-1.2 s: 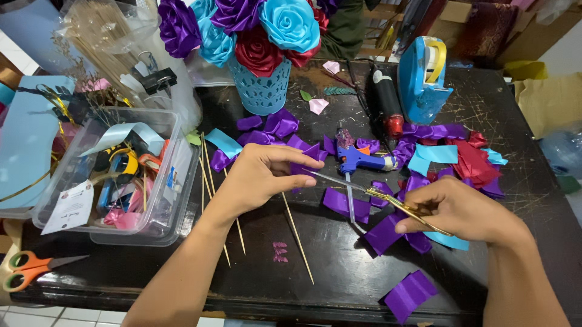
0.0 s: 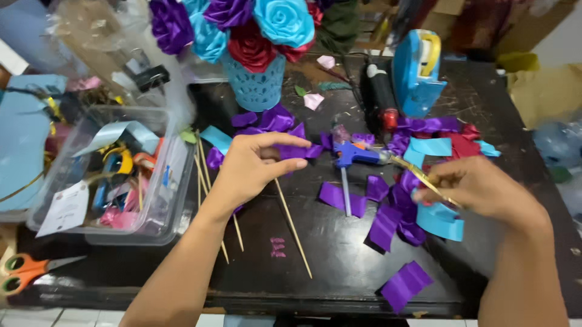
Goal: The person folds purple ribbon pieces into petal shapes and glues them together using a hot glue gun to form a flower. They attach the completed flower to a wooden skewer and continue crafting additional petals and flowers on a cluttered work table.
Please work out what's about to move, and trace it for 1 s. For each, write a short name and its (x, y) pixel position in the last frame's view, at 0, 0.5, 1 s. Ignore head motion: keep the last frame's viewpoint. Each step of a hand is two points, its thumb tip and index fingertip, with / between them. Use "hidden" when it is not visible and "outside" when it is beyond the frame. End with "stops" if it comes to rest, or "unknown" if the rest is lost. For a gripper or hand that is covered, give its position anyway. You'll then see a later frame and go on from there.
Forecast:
gold-handled scissors: (406, 166) (505, 188) (502, 207)
folded purple ribbon piece: (293, 152) (303, 159) (301, 156)
left hand: (307, 164)/(309, 147) (315, 172)/(318, 156) (312, 170)/(315, 151)
right hand: (415, 197)/(430, 205) (499, 211)/(498, 228) (459, 179)/(463, 180)

